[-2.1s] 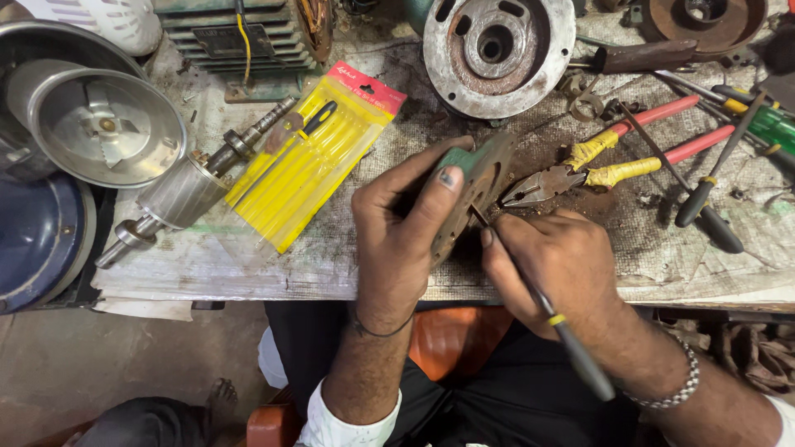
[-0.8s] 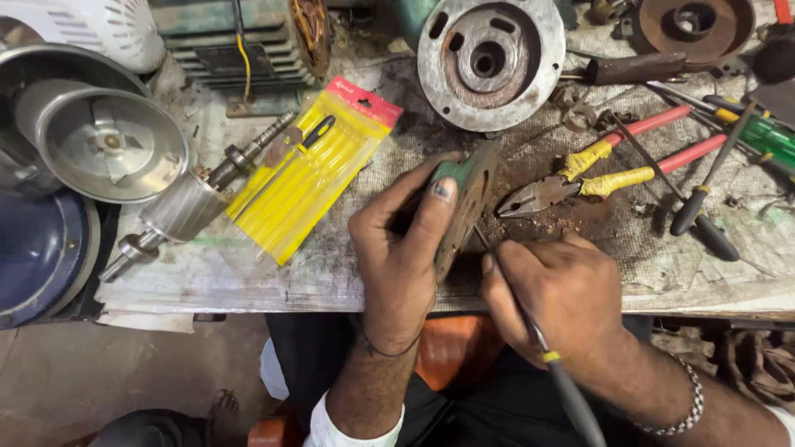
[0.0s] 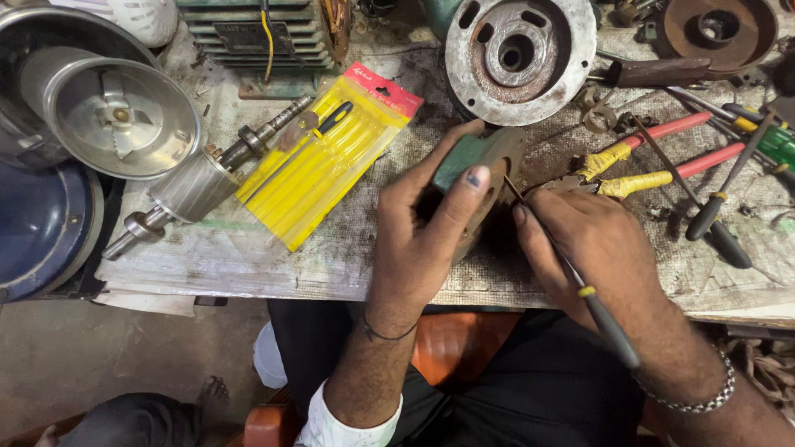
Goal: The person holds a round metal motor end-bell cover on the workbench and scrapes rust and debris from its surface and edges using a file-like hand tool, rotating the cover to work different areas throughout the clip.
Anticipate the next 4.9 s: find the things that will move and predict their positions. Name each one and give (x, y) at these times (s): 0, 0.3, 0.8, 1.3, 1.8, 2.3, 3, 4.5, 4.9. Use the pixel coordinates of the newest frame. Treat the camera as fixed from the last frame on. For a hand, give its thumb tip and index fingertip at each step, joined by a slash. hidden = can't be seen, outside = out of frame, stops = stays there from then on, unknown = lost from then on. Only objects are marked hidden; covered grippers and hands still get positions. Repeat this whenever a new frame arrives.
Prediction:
green round motor end-bell cover: (482, 184) (484, 182) (460, 192) (462, 187) (465, 187) (484, 177) (498, 162) (496, 177) (492, 175)
needle file with black and yellow handle: (575, 278) (594, 278) (509, 359) (467, 400) (460, 382) hidden hidden hidden hidden
left hand: (480, 172)/(478, 125) (486, 170)/(478, 118) (446, 145)/(442, 124) (447, 149)/(446, 125) (450, 148)/(450, 124) (468, 180)/(473, 122) (510, 159)/(510, 113) (502, 167)/(492, 155) (497, 171)/(491, 168)
right hand: (522, 224)/(541, 227) (535, 228)/(543, 222) (611, 221)/(633, 210) (448, 377)/(442, 369) (472, 367)/(466, 363) (669, 245)/(624, 179) (599, 266)/(544, 205) (546, 278)/(503, 234) (566, 281)/(531, 227)

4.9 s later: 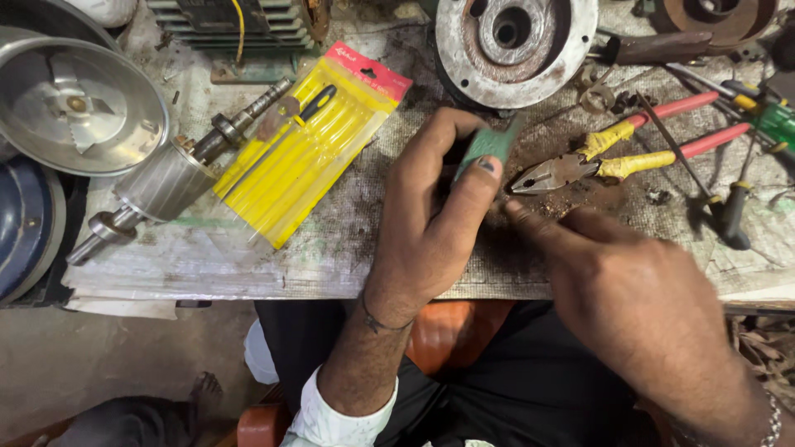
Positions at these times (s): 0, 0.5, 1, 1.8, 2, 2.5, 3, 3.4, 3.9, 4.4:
green round motor end-bell cover: (487, 161) (492, 170) (489, 167) (494, 168) (493, 168) (505, 165) (488, 160) (509, 152) (494, 153) (485, 146)
left hand: (493, 157)/(485, 154) (479, 140)/(482, 154) (476, 133)/(482, 139) (483, 138)/(489, 146) (481, 138)/(486, 138) (500, 137)/(495, 140) (496, 167)/(489, 136) (518, 146)/(512, 99) (502, 151)/(499, 103) (497, 141)/(491, 77)
right hand: (561, 267)/(525, 214) (540, 284)/(486, 229) (550, 275)/(512, 238) (539, 284)/(499, 236) (539, 293)/(496, 235) (543, 282)/(496, 236) (538, 264)/(507, 229) (545, 247)/(517, 223) (546, 243)/(506, 217) (540, 240)/(499, 201)

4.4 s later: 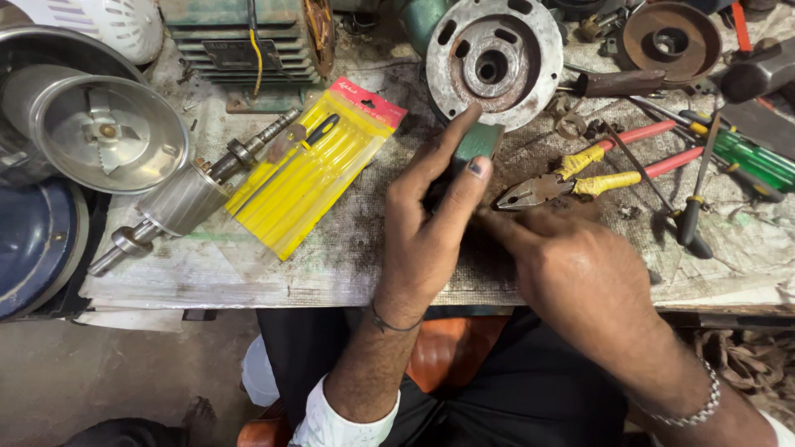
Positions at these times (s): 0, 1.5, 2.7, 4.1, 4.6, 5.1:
green round motor end-bell cover: (472, 168) (463, 188) (468, 176) (466, 178) (467, 194) (468, 197)
needle file with black and yellow handle: hidden (563, 247) (566, 265) (562, 249) (567, 260) (569, 257)
left hand: (482, 163)/(476, 107) (470, 177)/(449, 97) (481, 169)/(475, 115) (477, 169)/(468, 108) (464, 159)/(476, 122) (470, 158)/(475, 120)
right hand: (528, 255)/(488, 219) (530, 252)/(493, 227) (534, 268)/(490, 236) (534, 252)/(496, 222) (526, 266)/(485, 235) (535, 266)/(487, 227)

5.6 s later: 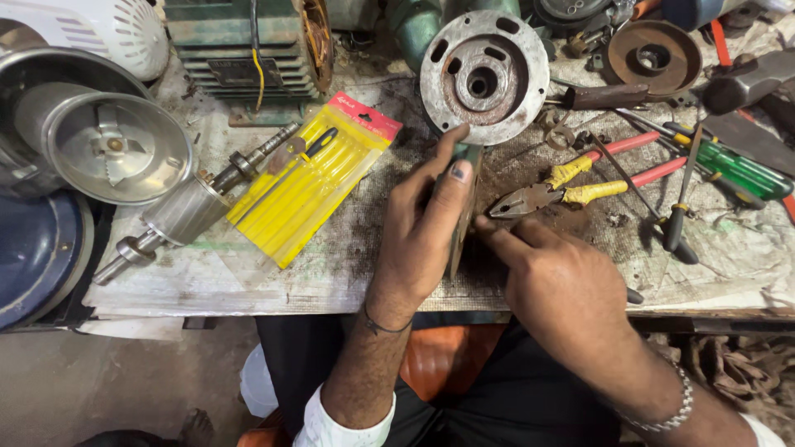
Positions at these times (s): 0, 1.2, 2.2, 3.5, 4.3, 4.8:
green round motor end-bell cover: (463, 204) (459, 204) (459, 205) (456, 218) (461, 207) (460, 189)
left hand: (463, 167)/(468, 131) (475, 182)/(474, 141) (474, 189)/(465, 138) (458, 175)/(465, 164) (472, 189)/(469, 166) (474, 190)/(459, 144)
right hand: (526, 257)/(484, 222) (529, 249)/(487, 223) (529, 248)/(499, 225) (532, 273)/(487, 239) (537, 255)/(509, 232) (522, 266)/(490, 226)

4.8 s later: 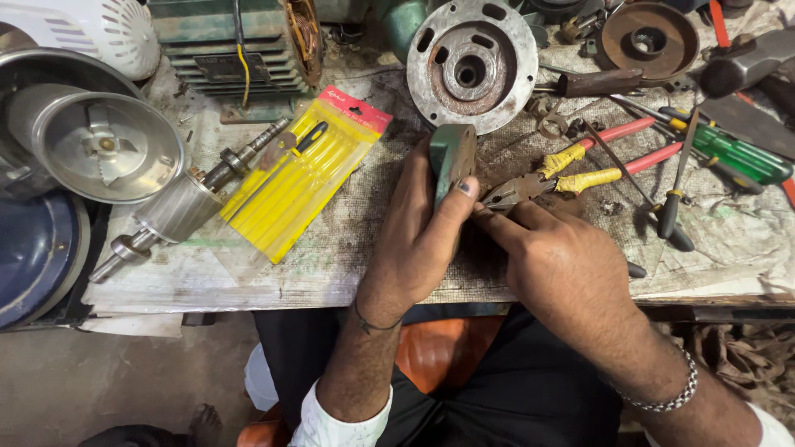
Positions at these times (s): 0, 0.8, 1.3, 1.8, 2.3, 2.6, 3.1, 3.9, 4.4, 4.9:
green round motor end-bell cover: (453, 180) (453, 193) (452, 193) (450, 208) (451, 209) (454, 209) (453, 208) (449, 208) (466, 193) (453, 204)
needle file with black and yellow handle: (556, 240) (559, 255) (562, 243) (559, 247) (559, 256) (560, 245) (560, 242) (559, 246) (554, 235) (558, 242)
left hand: (466, 181)/(452, 135) (452, 181)/(451, 142) (473, 195)/(450, 142) (464, 191)/(461, 157) (464, 199)/(463, 163) (469, 196)/(461, 156) (468, 198)/(462, 156) (464, 194)/(461, 158) (496, 220)/(448, 126) (467, 199)/(452, 125)
right hand: (519, 258)/(486, 218) (524, 268)/(481, 237) (524, 250)/(495, 225) (525, 257)/(488, 241) (522, 264)/(483, 236) (526, 248)/(486, 225) (525, 242)/(489, 221) (525, 261)/(488, 231) (518, 244)/(506, 226) (523, 252)/(497, 237)

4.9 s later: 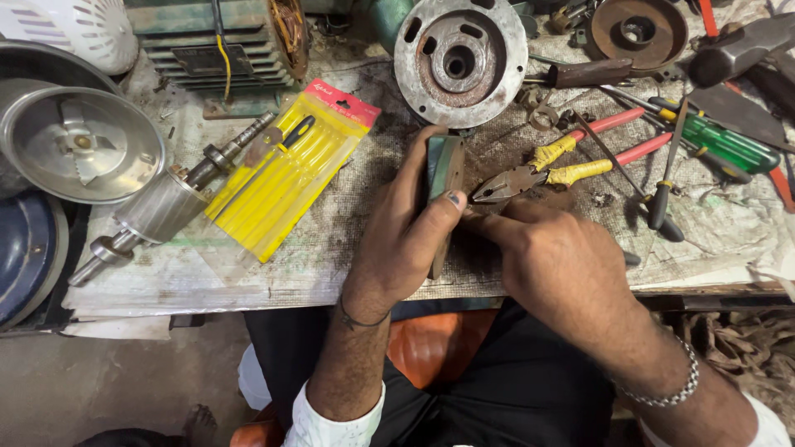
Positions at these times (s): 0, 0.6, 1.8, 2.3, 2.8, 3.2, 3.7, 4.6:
needle file with black and yellow handle: (549, 235) (550, 241) (543, 241) (544, 247) (542, 265) (546, 246) (550, 229) (557, 234)
left hand: (458, 193)/(442, 118) (453, 196)/(442, 131) (439, 203)/(441, 123) (442, 203)/(439, 128) (441, 198)/(438, 124) (444, 199)/(442, 126) (450, 199)/(443, 123) (450, 208)/(446, 125)
right hand: (515, 245)/(489, 231) (518, 251)/(481, 227) (509, 251)/(472, 226) (512, 255)/(468, 229) (508, 275)/(466, 240) (504, 256)/(475, 236) (508, 243)/(475, 212) (516, 242)/(483, 198)

